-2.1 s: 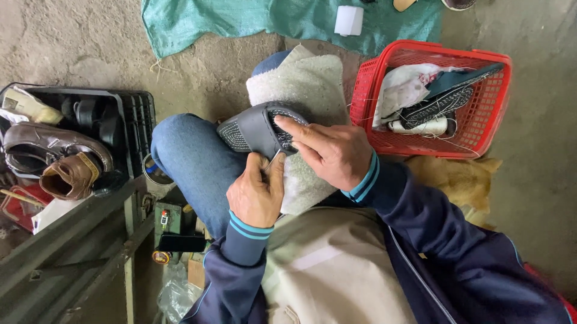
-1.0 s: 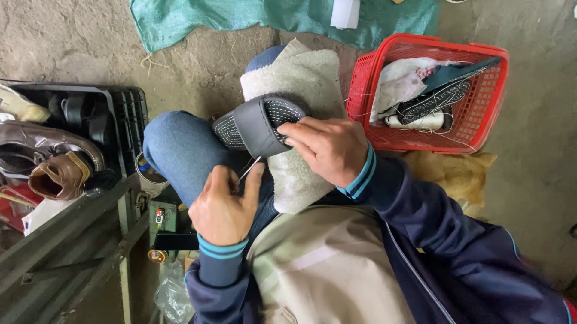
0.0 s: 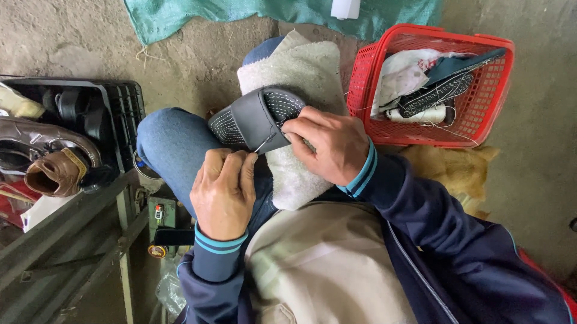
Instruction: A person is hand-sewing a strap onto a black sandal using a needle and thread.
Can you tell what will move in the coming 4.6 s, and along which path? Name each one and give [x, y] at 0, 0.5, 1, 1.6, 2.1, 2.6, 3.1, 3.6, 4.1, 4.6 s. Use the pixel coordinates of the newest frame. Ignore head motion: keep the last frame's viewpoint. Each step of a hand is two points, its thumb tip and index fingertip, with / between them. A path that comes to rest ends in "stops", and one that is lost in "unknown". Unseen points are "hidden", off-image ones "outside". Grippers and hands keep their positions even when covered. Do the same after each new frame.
stitching awl with metal needle: [258, 148] [259, 153] [255, 168] [259, 161] [262, 156] [260, 175] [259, 175] [256, 174] [251, 190] [247, 173]
left hand: [250, 154]/[247, 163] [253, 158]/[250, 168] [253, 184]/[253, 183] [135, 183]/[47, 181] [258, 152]/[263, 148] [275, 158]/[281, 150] [273, 155]/[280, 148] [271, 154]/[279, 147] [269, 172]/[274, 165] [247, 202]/[239, 173]
right hand: [292, 132]/[283, 129] [291, 131]/[285, 130] [291, 131]/[289, 132] [297, 128]/[293, 134] [297, 133]/[298, 137] [327, 154]/[326, 157] [312, 163]/[306, 167] [301, 168]/[296, 168] [293, 148]/[290, 137] [288, 148]/[290, 138]

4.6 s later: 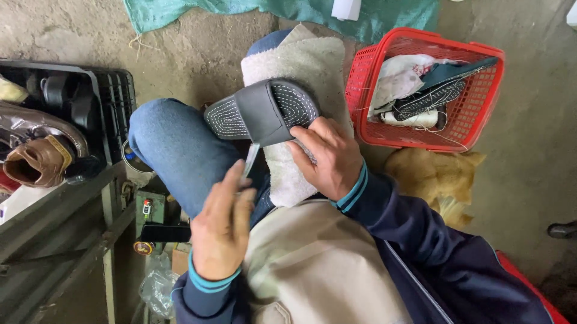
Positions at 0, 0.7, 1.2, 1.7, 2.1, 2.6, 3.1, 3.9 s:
stitching awl with metal needle: [248, 165] [275, 151] [279, 143] [284, 136] [279, 137] stops
left hand: [247, 194]/[240, 165] [265, 174]/[276, 153] [261, 168]/[280, 144] [264, 161]/[286, 134] [262, 154]/[281, 136] [264, 149]/[279, 135] stops
right hand: [289, 142]/[292, 132] [291, 135]/[290, 131] [292, 135]/[289, 134] [295, 135]/[292, 135] [312, 124]/[305, 127] [303, 144]/[304, 148] [297, 119]/[288, 116] [297, 117]/[290, 109]

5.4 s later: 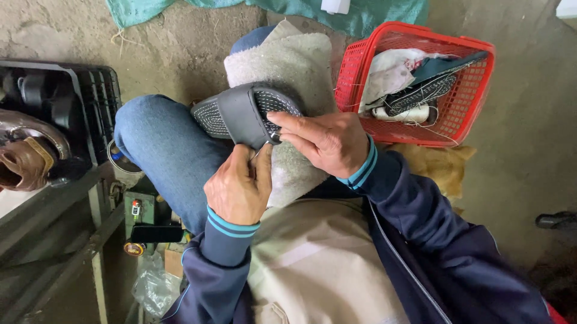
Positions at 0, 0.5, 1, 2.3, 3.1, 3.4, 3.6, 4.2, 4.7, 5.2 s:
stitching awl with metal needle: [254, 157] [244, 163] [249, 149] [252, 151] [247, 144] [251, 144] [256, 147] [239, 130] [257, 145] [256, 145]
left hand: [268, 149]/[252, 168] [264, 158]/[234, 179] [241, 160]/[244, 170] [242, 160]/[245, 163] [239, 150]/[240, 152] [239, 150]/[242, 152] [247, 154]/[249, 155] [243, 140]/[235, 120] [267, 148]/[269, 146] [267, 148]/[270, 143]
right hand: [285, 134]/[272, 114] [283, 134]/[270, 115] [287, 129]/[267, 117] [285, 129]/[271, 112] [285, 129]/[272, 115] [285, 128]/[272, 113] [285, 129]/[273, 113] [283, 131]/[271, 119] [292, 125]/[284, 99] [322, 124]/[327, 57]

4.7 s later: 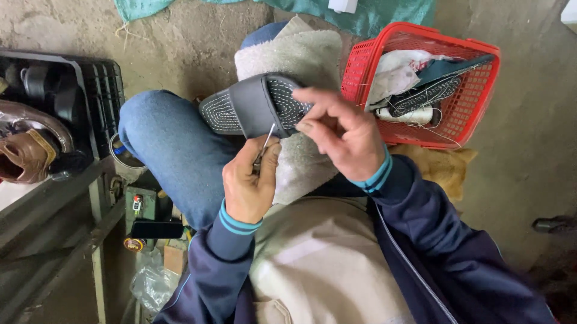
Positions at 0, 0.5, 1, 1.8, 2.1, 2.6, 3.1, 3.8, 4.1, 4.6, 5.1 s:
stitching awl with metal needle: [266, 143] [265, 143] [271, 139] [265, 147] [263, 155] [270, 154] [274, 151] [278, 137] stops
left hand: [276, 146]/[278, 145] [275, 146]/[279, 141] [283, 139]/[286, 135] [279, 149]/[282, 145] [274, 161]/[276, 158] [264, 186]/[268, 159] [264, 184]/[272, 160] [266, 165]/[281, 140] [263, 159]/[280, 139] stops
right hand: [302, 124]/[295, 97] [334, 123]/[341, 56] [335, 139]/[323, 99] [312, 147]/[305, 130] [288, 144]/[283, 128] [290, 140]/[286, 134] [290, 139]/[288, 135] [295, 136]/[288, 134] [296, 138]/[288, 133] [318, 139]/[313, 144] [302, 149]/[300, 149]

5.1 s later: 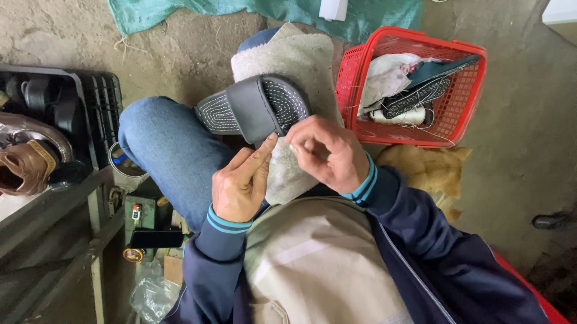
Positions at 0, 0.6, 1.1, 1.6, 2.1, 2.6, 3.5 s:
black slide sandal: [252, 108] [254, 106] [253, 104] [254, 101] [255, 101] [259, 104] [266, 105]
stitching awl with metal needle: [274, 137] [277, 134] [277, 133] [277, 132] [276, 132] [275, 147] [264, 154]
left hand: [262, 156]/[274, 139] [267, 153]/[277, 135] [267, 150]/[276, 133] [271, 148]/[278, 131] [269, 149]/[274, 133] [271, 153]/[270, 154] [280, 141]/[258, 168]
right hand: [296, 145]/[294, 146] [298, 118]/[287, 115] [295, 116]/[283, 110] [296, 116]/[282, 96] [296, 116]/[272, 98] [302, 121]/[283, 106] [296, 123]/[288, 110]

